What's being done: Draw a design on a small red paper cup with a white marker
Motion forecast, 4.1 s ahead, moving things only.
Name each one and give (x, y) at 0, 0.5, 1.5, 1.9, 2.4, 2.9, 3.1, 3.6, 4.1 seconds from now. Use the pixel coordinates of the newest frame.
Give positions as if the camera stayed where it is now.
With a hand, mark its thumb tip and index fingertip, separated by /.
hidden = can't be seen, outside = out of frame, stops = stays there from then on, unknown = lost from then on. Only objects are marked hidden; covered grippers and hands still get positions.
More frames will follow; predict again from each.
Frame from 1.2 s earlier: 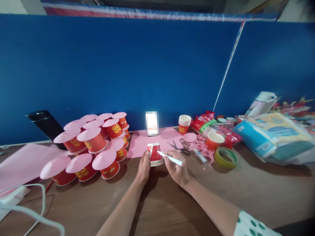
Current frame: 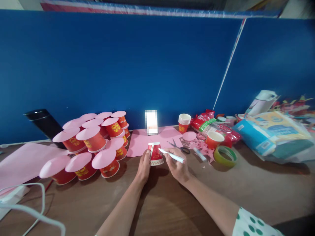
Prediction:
white marker: (172, 155) (171, 155) (168, 161) stops
right hand: (168, 154)/(164, 152) (167, 154)/(163, 152) (163, 161)/(160, 157) stops

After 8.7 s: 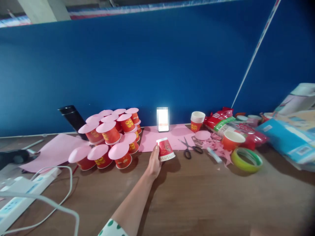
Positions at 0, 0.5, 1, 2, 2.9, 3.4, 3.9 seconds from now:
white marker: hidden hidden (215, 190) (182, 162) (183, 160) stops

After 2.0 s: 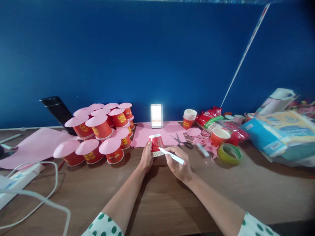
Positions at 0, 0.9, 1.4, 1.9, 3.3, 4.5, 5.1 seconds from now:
white marker: (172, 156) (173, 154) (173, 154) (173, 154) (173, 154) (178, 151) (173, 151)
right hand: (168, 154)/(166, 152) (170, 152)/(168, 151) (170, 152)/(168, 151) (170, 152)/(168, 151) (170, 152)/(168, 151) (174, 149)/(169, 145) (169, 151)/(166, 146)

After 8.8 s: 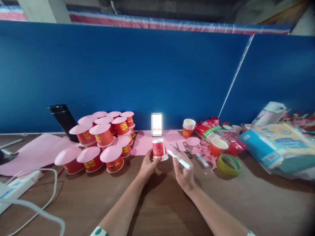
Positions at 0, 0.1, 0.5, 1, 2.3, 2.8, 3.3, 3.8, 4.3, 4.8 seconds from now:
left hand: (161, 156)/(158, 148) (161, 155)/(158, 148) (160, 154)/(160, 148) (157, 154)/(159, 148) (158, 156)/(147, 141) (160, 155)/(155, 147) (163, 157)/(158, 149) stops
right hand: (175, 158)/(171, 152) (176, 158)/(171, 152) (175, 158)/(174, 156) (174, 161)/(171, 159) stops

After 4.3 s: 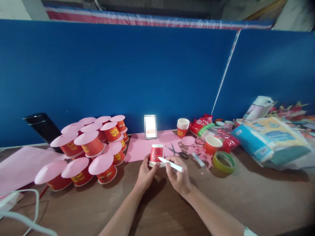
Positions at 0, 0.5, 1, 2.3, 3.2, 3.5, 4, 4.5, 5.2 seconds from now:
white marker: (171, 165) (170, 163) (171, 164) (171, 164) (177, 158) (177, 159) (177, 158) (176, 162) (176, 162)
left hand: (158, 162)/(153, 154) (158, 162)/(154, 154) (158, 162)/(154, 154) (159, 163)/(154, 154) (159, 163)/(155, 155) (159, 163)/(155, 155) (158, 163)/(156, 155) (155, 161)/(159, 154) (158, 161)/(160, 155)
right hand: (168, 163)/(166, 161) (168, 163)/(166, 162) (169, 163)/(167, 162) (168, 164)/(166, 163) (174, 157)/(172, 157) (174, 157)/(172, 157) (175, 157)/(172, 157) (173, 160)/(170, 159) (172, 161)/(170, 160)

